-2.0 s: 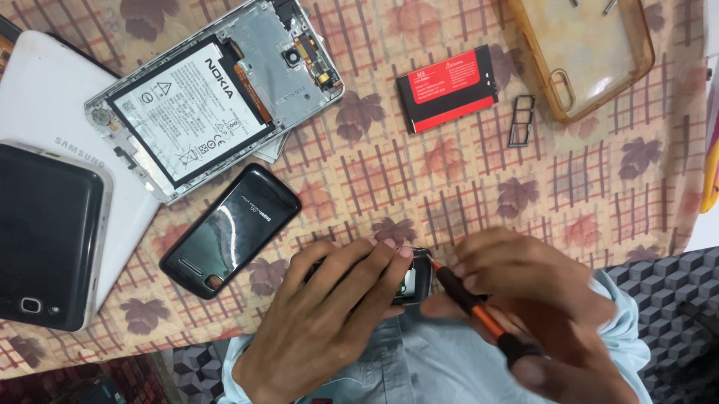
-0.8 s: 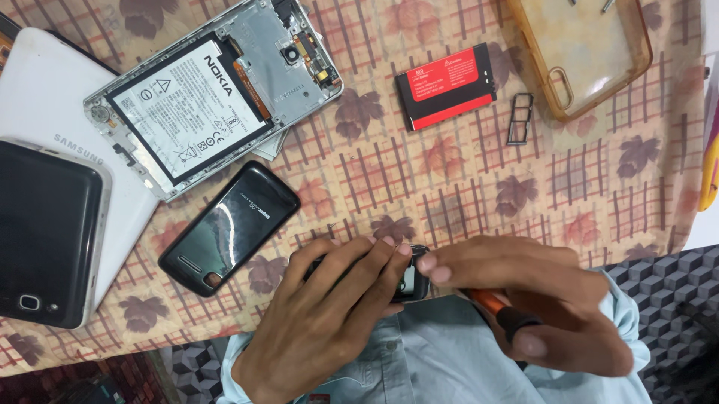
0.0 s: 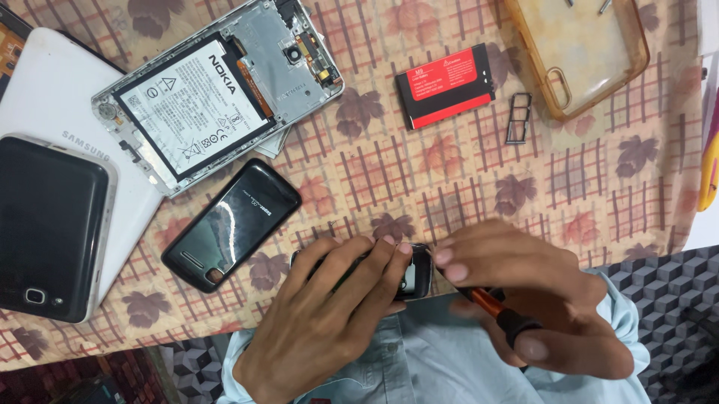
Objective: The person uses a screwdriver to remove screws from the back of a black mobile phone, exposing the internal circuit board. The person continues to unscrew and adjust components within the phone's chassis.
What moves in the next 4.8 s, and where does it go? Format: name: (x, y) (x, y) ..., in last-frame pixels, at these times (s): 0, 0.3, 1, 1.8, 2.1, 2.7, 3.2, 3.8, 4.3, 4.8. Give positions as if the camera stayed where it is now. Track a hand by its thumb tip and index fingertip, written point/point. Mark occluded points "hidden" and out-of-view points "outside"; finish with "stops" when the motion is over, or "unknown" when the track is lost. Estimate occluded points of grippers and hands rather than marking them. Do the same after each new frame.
black phone with exposed circuit board: (363, 273) (361, 272) (361, 273) (372, 271) (372, 267) (378, 265) (378, 263) (379, 264) (375, 266) (373, 267)
orange and black screwdriver: (486, 301) (492, 301) (531, 311) (578, 330) (582, 331) (556, 333) (534, 333) (502, 343) (478, 356) (477, 354)
left hand: (396, 305)/(403, 250) (397, 307)/(403, 249) (398, 307)/(402, 248) (391, 294)/(407, 260) (403, 297)/(406, 251) (412, 292)/(407, 239) (410, 289)/(403, 234) (407, 287)/(404, 233) (405, 289)/(401, 233) (410, 292)/(404, 235)
right hand: (520, 342)/(529, 332) (498, 330)/(488, 291) (531, 338)/(587, 326) (566, 324)/(556, 306) (571, 323)/(557, 306) (547, 336)/(545, 308) (530, 335)/(512, 308) (448, 327)/(516, 304) (452, 324)/(469, 302) (411, 353)/(449, 304)

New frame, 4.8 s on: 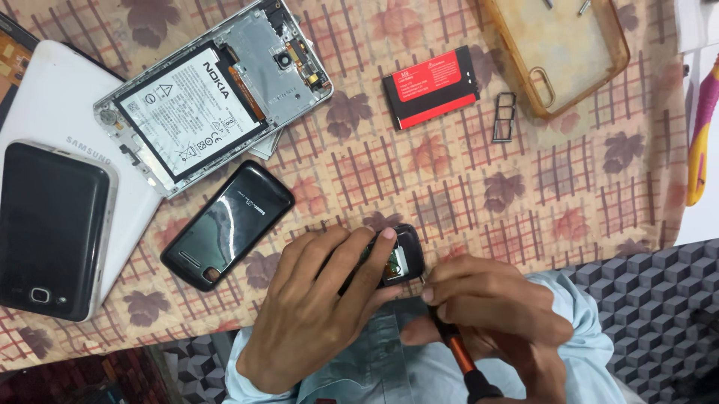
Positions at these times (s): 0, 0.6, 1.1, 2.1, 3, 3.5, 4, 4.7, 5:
orange and black screwdriver: (457, 348) (480, 321) (478, 333) (491, 321) (482, 337) (470, 338) (458, 332) (479, 315) (513, 310)
left hand: (396, 290)/(389, 233) (396, 292)/(389, 234) (393, 290)/(387, 233) (393, 291)/(388, 233) (396, 290)/(389, 233) (391, 290)/(388, 234) (394, 291)/(386, 233) (391, 296)/(380, 236) (382, 295)/(369, 234)
right hand: (394, 347)/(430, 300) (482, 367)/(458, 313) (520, 396)/(496, 365) (545, 354)/(491, 332) (518, 385)/(502, 360) (479, 363)/(469, 307) (465, 348)/(453, 303) (530, 368)/(461, 299) (556, 339)/(463, 288)

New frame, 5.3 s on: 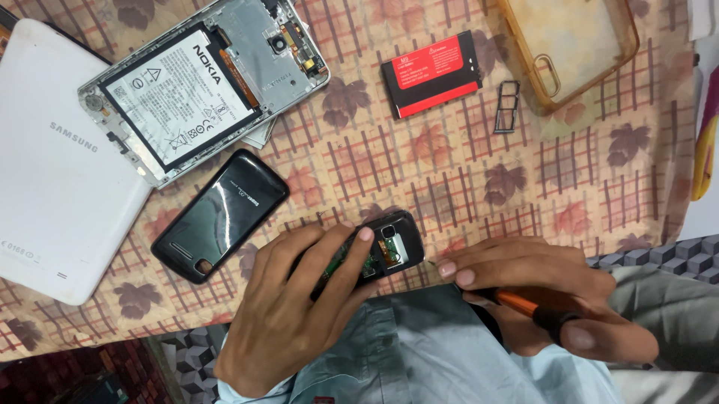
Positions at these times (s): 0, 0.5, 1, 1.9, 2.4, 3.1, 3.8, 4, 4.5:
orange and black screwdriver: (511, 300) (501, 309) (469, 333) (472, 313) (462, 331) (479, 305) (485, 289) (485, 281) (510, 297)
left hand: (372, 290)/(364, 233) (362, 295)/(354, 236) (363, 294)/(354, 235) (362, 296)/(351, 238) stops
right hand: (551, 322)/(473, 278) (544, 346)/(462, 277) (487, 379)/(451, 286) (481, 349)/(454, 280) (495, 376)/(430, 288) (502, 328)/(451, 270) (455, 292)/(496, 305) (449, 279)/(462, 265) (468, 296)/(536, 298)

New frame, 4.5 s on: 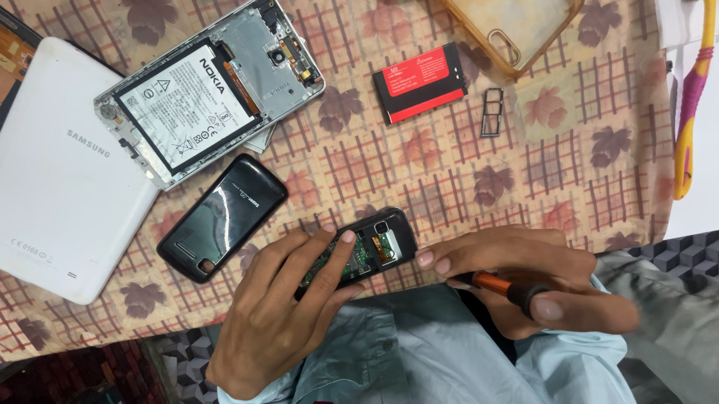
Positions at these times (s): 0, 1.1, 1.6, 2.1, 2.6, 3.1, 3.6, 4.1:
orange and black screwdriver: (489, 282) (506, 286) (484, 302) (457, 327) (459, 308) (459, 309) (467, 310) (463, 301)
left hand: (354, 296)/(347, 236) (397, 280)/(381, 222) (392, 278)/(379, 221) (387, 282)/(378, 223) stops
right hand: (453, 285)/(510, 279) (456, 283)/(505, 263) (520, 334)/(464, 272) (489, 372)/(430, 289) (416, 310)/(483, 333) (471, 350)/(435, 283) (491, 352)/(437, 291) (445, 330)/(495, 314)

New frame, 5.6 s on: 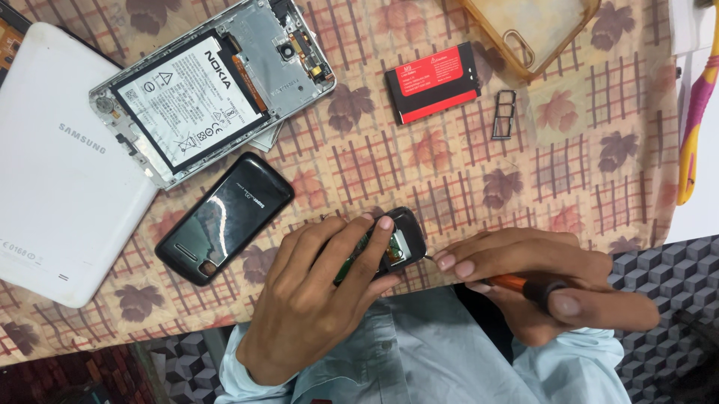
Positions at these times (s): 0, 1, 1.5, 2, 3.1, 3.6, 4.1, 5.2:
black phone with exposed circuit board: (365, 254) (360, 256) (362, 261) (356, 254) (354, 244) (356, 243) (345, 280) (352, 250)
orange and black screwdriver: (506, 281) (529, 255) (585, 244) (615, 202) (462, 218) (462, 218) (467, 205) (511, 306)
left hand: (391, 284)/(385, 223) (388, 284)/(381, 224) (390, 289)/(378, 226) (366, 244)/(365, 199) (367, 270)/(359, 193) (365, 268)/(366, 194) (343, 251)/(353, 212) (378, 285)/(362, 230)
right hand: (460, 271)/(509, 265) (575, 253)/(508, 254) (561, 244)/(645, 211) (569, 208)/(689, 168) (426, 313)/(420, 242) (429, 330)/(408, 246) (448, 211)/(449, 161) (485, 290)/(581, 302)

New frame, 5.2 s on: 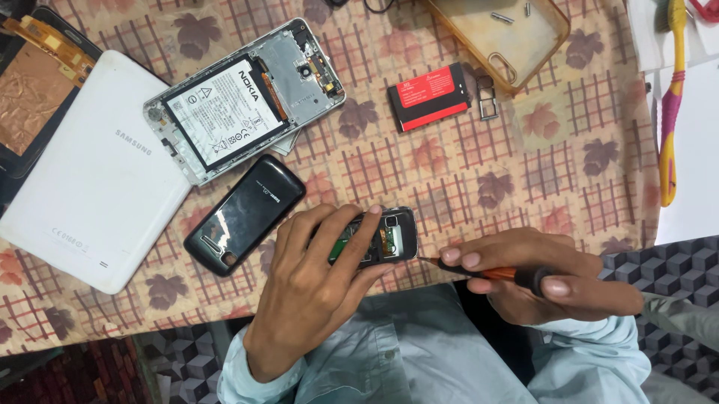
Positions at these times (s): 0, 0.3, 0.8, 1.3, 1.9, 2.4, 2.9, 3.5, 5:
black phone with exposed circuit board: (359, 239) (358, 239) (357, 239) (355, 239) (348, 243) (345, 243) (351, 242) (344, 265) (361, 259)
orange and black screwdriver: (495, 272) (487, 274) (479, 292) (458, 270) (501, 268) (498, 264) (501, 260) (503, 212) (437, 183)
left hand: (382, 272)/(368, 220) (383, 273)/(369, 220) (379, 273)/(364, 217) (362, 275)/(341, 222) (332, 289)/(310, 237) (328, 289)/(307, 237) (332, 285)/(310, 235) (365, 339)/(327, 280) (386, 333)/(337, 291)
right hand: (476, 268)/(552, 262) (467, 270)/(512, 262) (501, 301)/(463, 261) (430, 260)/(446, 242) (465, 269)/(471, 227) (516, 265)/(472, 239) (509, 266)/(473, 240) (468, 237)/(486, 202) (437, 201)/(437, 162)

